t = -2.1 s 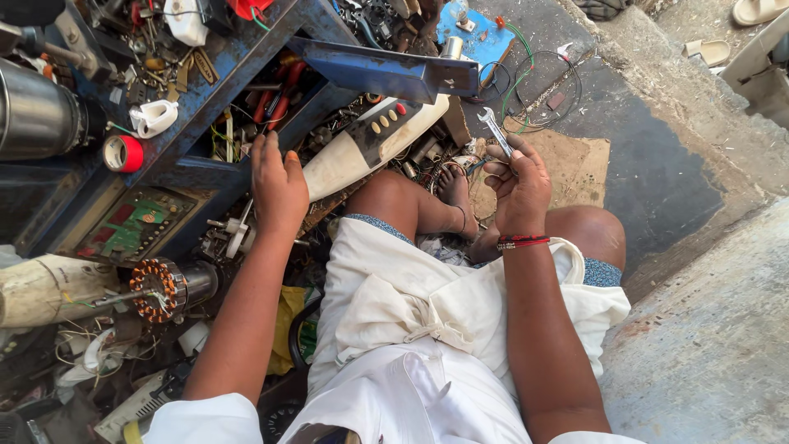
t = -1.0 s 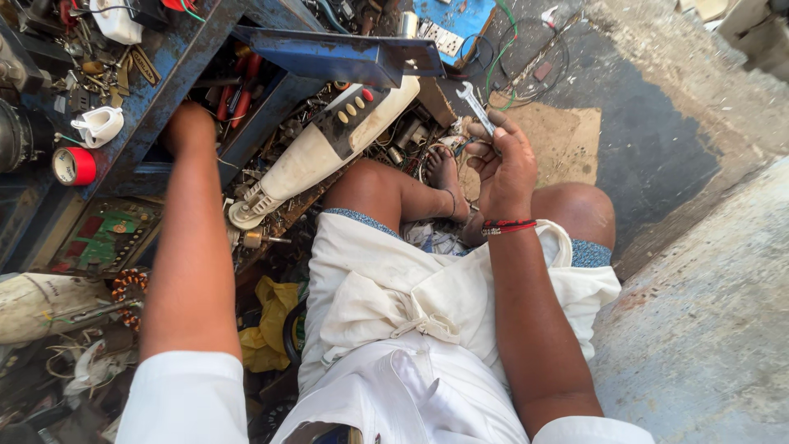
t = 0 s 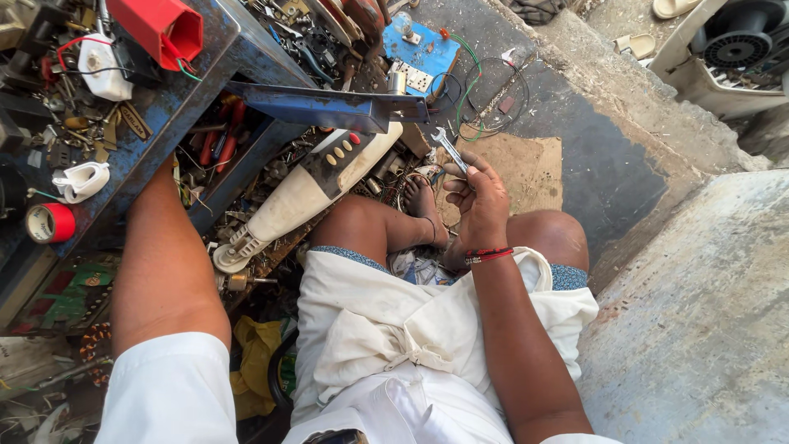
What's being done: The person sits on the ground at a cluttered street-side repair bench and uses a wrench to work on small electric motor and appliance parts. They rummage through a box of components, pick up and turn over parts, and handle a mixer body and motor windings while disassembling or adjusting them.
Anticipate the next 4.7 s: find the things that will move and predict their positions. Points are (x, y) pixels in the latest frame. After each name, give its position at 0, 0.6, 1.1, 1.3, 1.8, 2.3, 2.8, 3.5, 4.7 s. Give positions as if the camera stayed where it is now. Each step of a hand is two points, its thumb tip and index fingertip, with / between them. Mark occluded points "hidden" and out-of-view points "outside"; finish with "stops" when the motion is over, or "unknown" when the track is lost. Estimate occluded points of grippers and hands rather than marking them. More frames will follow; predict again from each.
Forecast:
left hand: (167, 71)/(152, 65) (163, 89)/(145, 82) (163, 101)/(143, 94) (164, 110)/(145, 101) (164, 116)/(143, 105) (172, 96)/(149, 84) (184, 70)/(160, 55) (247, 161)/(209, 148) (159, 113)/(141, 102)

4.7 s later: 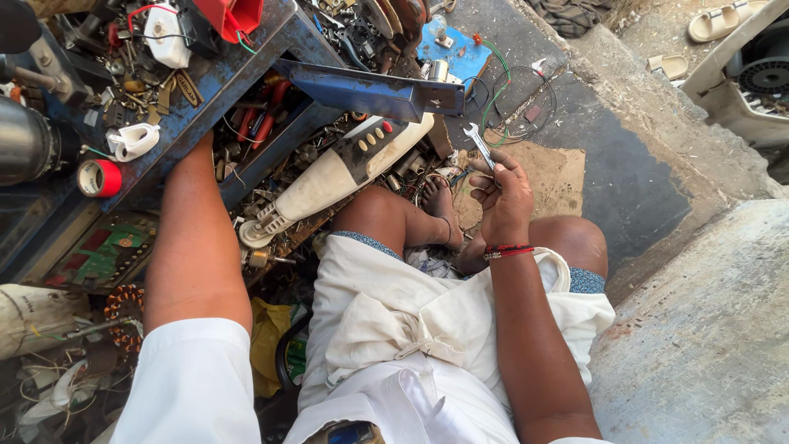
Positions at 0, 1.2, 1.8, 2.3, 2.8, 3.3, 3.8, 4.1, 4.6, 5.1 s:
small silver open-end wrench: (482, 147) (479, 145) (481, 146) (481, 156) (395, 149) (352, 197) (369, 209) (401, 205) (482, 192) (477, 189)
larger silver open-end wrench: hidden hidden hidden (250, 180) (286, 222) (331, 224) (357, 225) (386, 236) (467, 212) (460, 211)
left hand: (199, 97)/(184, 86) (203, 102)/(194, 87) (224, 135)/(208, 118) (260, 195)/(233, 178) (286, 248)/(276, 224) (339, 256)/(334, 227) (362, 256)/(358, 230) (375, 268)/(368, 236) (306, 145)/(291, 120) (250, 109)/(244, 96)
right hand: (499, 165)/(494, 147) (497, 162)/(491, 144) (497, 161)/(492, 145) (497, 168)/(491, 153) (418, 166)/(406, 146) (368, 220)/(355, 196) (361, 229)/(361, 226) (398, 218)/(393, 220) (480, 194)/(469, 196) (471, 192)/(462, 196)

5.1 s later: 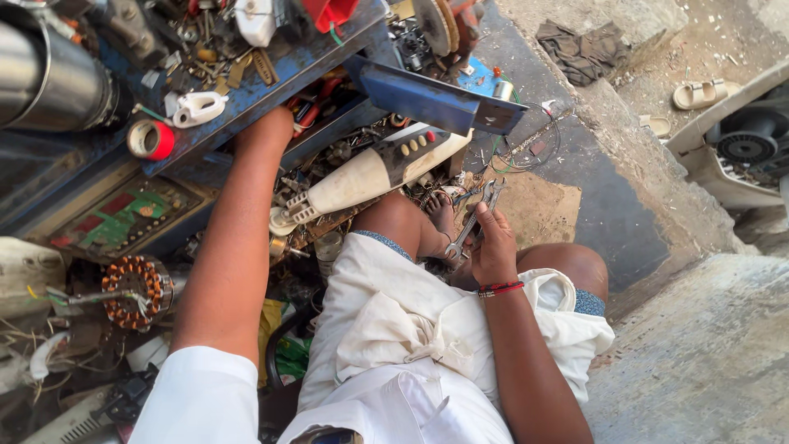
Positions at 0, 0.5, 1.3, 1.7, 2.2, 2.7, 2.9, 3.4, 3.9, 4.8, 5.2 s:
left hand: (279, 94)/(274, 81) (278, 81)/(273, 67) (313, 126)/(319, 107) (320, 120)/(315, 90) (297, 91)/(291, 74) (292, 71)/(285, 57) (285, 87)/(278, 74) (292, 121)/(295, 108) (325, 116)/(313, 83) (308, 60)/(301, 47) (336, 126)/(305, 82)

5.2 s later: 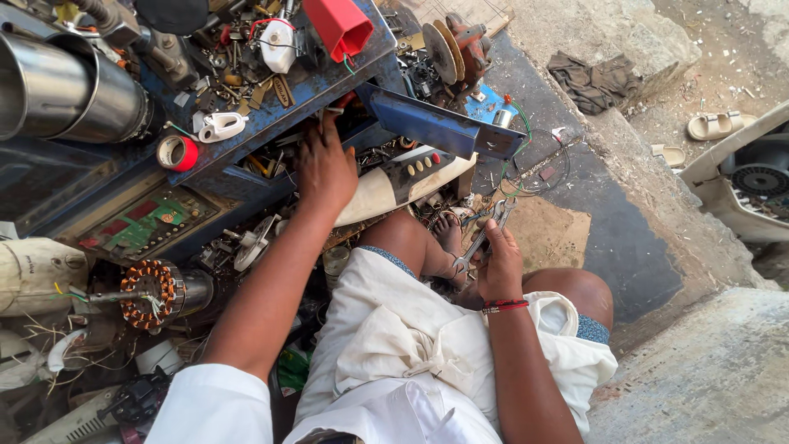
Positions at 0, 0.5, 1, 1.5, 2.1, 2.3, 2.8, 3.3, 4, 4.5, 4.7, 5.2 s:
left hand: (352, 149)/(325, 108) (303, 158)/(286, 139) (262, 117)/(248, 114) (289, 139)/(276, 127) (342, 212)/(325, 188) (323, 198)/(300, 178) (255, 119)/(246, 115) (246, 120)/(235, 119) (329, 125)/(315, 117) (325, 128)/(309, 105) (303, 138)/(287, 112) (262, 80)/(253, 75)

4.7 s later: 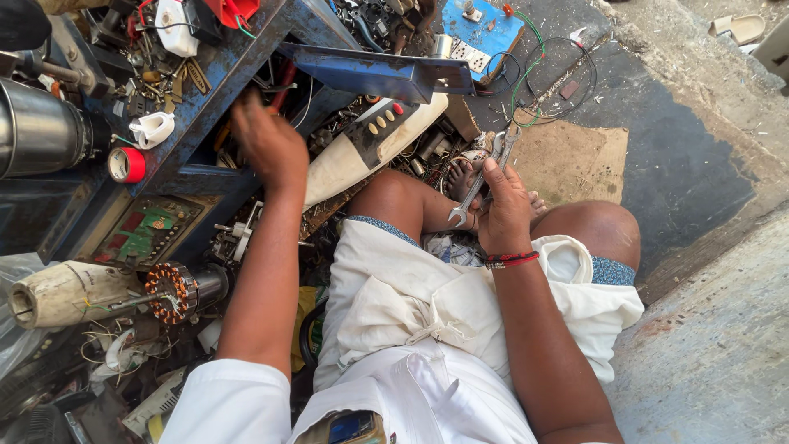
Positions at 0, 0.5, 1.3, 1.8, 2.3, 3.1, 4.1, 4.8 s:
left hand: (274, 112)/(251, 88) (224, 59)/(216, 55) (231, 55)/(226, 54) (235, 55)/(231, 52) (227, 63)/(225, 64) (282, 134)/(286, 117) (279, 110)/(275, 108) (222, 102)/(217, 106)

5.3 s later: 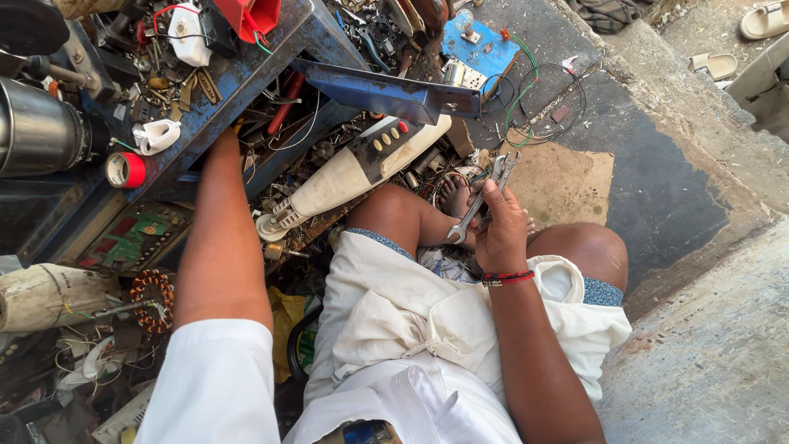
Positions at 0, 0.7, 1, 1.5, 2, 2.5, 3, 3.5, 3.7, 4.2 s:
left hand: (223, 105)/(214, 109) (315, 105)/(304, 73) (321, 89)/(306, 61) (315, 132)/(298, 108) (249, 126)/(233, 111) (225, 76)/(214, 68) (227, 91)/(213, 85) (229, 109)/(213, 103) (232, 112)/(213, 105) (273, 122)/(251, 117)

